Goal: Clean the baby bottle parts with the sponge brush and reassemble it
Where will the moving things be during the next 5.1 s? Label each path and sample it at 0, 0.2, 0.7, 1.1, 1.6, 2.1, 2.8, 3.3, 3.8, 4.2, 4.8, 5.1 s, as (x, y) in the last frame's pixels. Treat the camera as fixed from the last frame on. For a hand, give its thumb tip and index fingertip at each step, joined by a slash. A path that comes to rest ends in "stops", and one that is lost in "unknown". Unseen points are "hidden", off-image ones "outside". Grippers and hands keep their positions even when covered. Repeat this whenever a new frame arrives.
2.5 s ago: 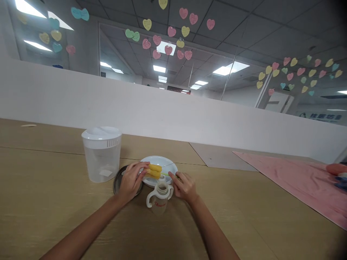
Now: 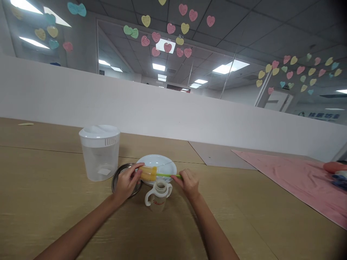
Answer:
yellow sponge brush with green handle: (158, 174) (158, 174) (160, 167) (166, 163) (164, 164) (165, 163) (168, 161) (169, 161) (169, 162) (169, 161) (170, 159) (170, 158)
clear bottle cap: (143, 173) (144, 171) (146, 165) (131, 164) (130, 167) (130, 168) (131, 171) stops
clear silicone nipple: hidden hidden hidden (152, 170) (152, 170) (152, 170) hidden hidden (156, 173) (155, 170) (154, 153) (157, 150)
left hand: (140, 170)/(144, 166) (140, 169)/(144, 165) (144, 172)/(142, 160) (134, 165)/(133, 157) (132, 166)/(132, 159) (138, 168)/(140, 160) (157, 171)/(160, 170) unknown
right hand: (172, 175)/(180, 179) (172, 176)/(178, 180) (173, 172)/(178, 177) (177, 169)/(181, 174) (175, 170)/(179, 176) (176, 169)/(180, 174) (179, 167)/(182, 173) stops

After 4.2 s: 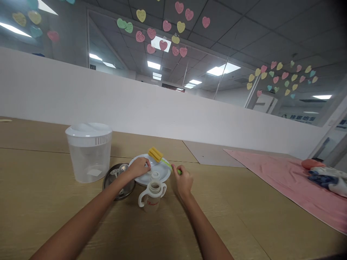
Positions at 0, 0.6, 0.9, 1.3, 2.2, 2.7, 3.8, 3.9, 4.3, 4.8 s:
yellow sponge brush with green handle: (164, 160) (165, 157) (164, 157) (163, 158) (164, 157) (164, 159) (165, 158) (168, 154) stops
clear silicone nipple: (149, 169) (148, 153) (151, 149) (152, 148) (149, 145) (150, 148) (150, 146) (149, 143) (148, 146) (131, 161)
left hand: (149, 168)/(149, 168) (150, 149)/(150, 152) (152, 150)/(150, 149) (151, 148)/(149, 150) (148, 147)/(149, 143) (150, 149)/(153, 145) (151, 147)/(150, 144) (149, 146)/(149, 142) (149, 148)/(149, 145) (131, 163)/(131, 161)

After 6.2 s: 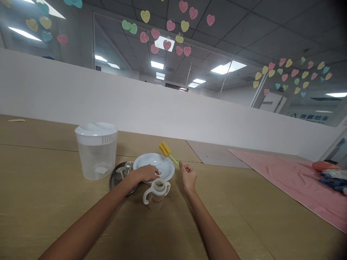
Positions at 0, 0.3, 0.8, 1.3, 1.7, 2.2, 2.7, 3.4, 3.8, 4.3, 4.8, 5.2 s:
yellow sponge brush with green handle: (170, 156) (173, 154) (167, 159) (169, 165) (165, 160) (169, 156) (167, 157) (167, 157) (170, 153) (172, 128) (166, 146) (160, 147)
baby bottle with white handles: (157, 194) (157, 194) (157, 194) (157, 194) (157, 194) (157, 194) (157, 194) (157, 194) (156, 193) (153, 155) (146, 144) (152, 149)
white screw collar ring: (159, 174) (159, 156) (157, 147) (160, 154) (149, 145) (145, 156) (128, 175) (131, 180) stops
left hand: (159, 178)/(159, 178) (158, 161)/(156, 162) (156, 150)/(157, 142) (163, 154)/(159, 157) (151, 149)/(150, 143) (147, 161)/(143, 157) (125, 180)/(128, 174) (159, 190)/(162, 174) (155, 201)/(158, 184) (154, 162)/(158, 149) (148, 149)/(151, 137) (152, 153)/(161, 145)
right hand: (181, 162)/(183, 171) (183, 162)/(184, 171) (180, 165)/(182, 173) (185, 166)/(186, 176) (177, 164)/(183, 176) (180, 163)/(182, 175) (179, 164)/(182, 176) (180, 163)/(183, 175) (183, 161)/(185, 174) (190, 129)/(194, 142) (179, 142)/(189, 153) (164, 143)/(172, 153)

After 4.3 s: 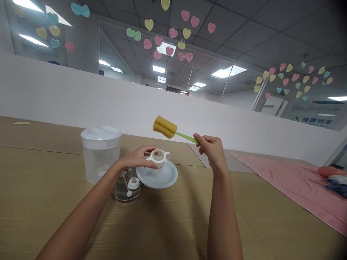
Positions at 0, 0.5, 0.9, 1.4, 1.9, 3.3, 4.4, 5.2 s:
yellow sponge brush with green handle: (176, 133) (169, 150) (162, 152) (180, 157) (187, 156) (179, 182) stops
baby bottle with white handles: (157, 160) (149, 148) (155, 153) (150, 147) (168, 178) (164, 203) stops
weighted straw with round disc: (126, 184) (126, 184) (126, 184) (126, 184) (126, 184) hidden (148, 148) (149, 145)
thin wire straw brush: (155, 174) (155, 174) (155, 174) (155, 174) hidden (158, 172) (163, 162) (168, 156)
left hand: (159, 167)/(162, 154) (151, 154)/(155, 141) (156, 157)/(165, 149) (152, 152)/(160, 149) (171, 169)/(174, 154) unknown
right hand: (195, 134)/(199, 147) (184, 147)/(194, 158) (169, 148)/(176, 157) (192, 151)/(203, 163) (196, 153)/(197, 159) (172, 166)/(169, 164) (165, 153)/(163, 151) (170, 146)/(167, 149)

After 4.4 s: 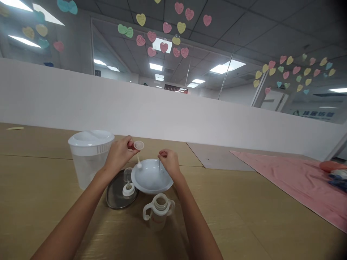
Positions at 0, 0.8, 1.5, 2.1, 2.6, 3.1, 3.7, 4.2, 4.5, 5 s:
weighted straw with round disc: (138, 154) (139, 151) (137, 157) (146, 159) (147, 160) (151, 159) (150, 159) (151, 160) (153, 163) (148, 160)
thin wire straw brush: (159, 165) (164, 158) (169, 150) (170, 149) (175, 151) (172, 153) (159, 145) (158, 145) (156, 148) (154, 152)
left hand: (138, 149)/(129, 149) (138, 151)/(132, 151) (139, 153)/(132, 153) (145, 155)/(144, 149) (146, 155)/(147, 149) (149, 155)/(146, 149) (154, 156)/(148, 149) (156, 155)/(146, 148) (156, 159)/(147, 150) (154, 156)/(144, 148)
right hand: (160, 156)/(158, 154) (166, 148)/(162, 152) (173, 137)/(170, 145) (177, 148)/(169, 150) (182, 150)/(175, 151) (172, 153)/(165, 154) (156, 144)/(152, 151) (155, 145)/(152, 139) (157, 146)/(155, 134) (155, 148)/(153, 150)

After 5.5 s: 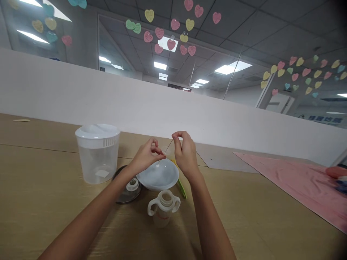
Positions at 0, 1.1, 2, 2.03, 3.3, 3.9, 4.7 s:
clear silicone nipple: hidden hidden hidden hidden hidden (160, 147) (169, 142)
white screw collar ring: (132, 185) (132, 185) (132, 185) (132, 185) (132, 184) (161, 153) (173, 143)
weighted straw with round disc: (163, 155) (156, 163) (168, 163) (169, 165) (163, 193) stops
thin wire straw brush: (170, 144) (182, 138) (166, 172) (166, 172) (163, 173) (160, 174) (160, 174)
left hand: (165, 156)/(157, 148) (155, 163)/(156, 164) (167, 164)/(169, 167) (168, 166)/(170, 169) (131, 181)/(132, 180) (160, 150)/(159, 152) (166, 143)/(167, 141)
right hand: (176, 136)/(173, 137) (203, 128)/(201, 130) (175, 150)/(173, 153) (175, 151)/(173, 153) (176, 168)/(177, 169) (154, 155)/(151, 147) (177, 135)/(166, 136)

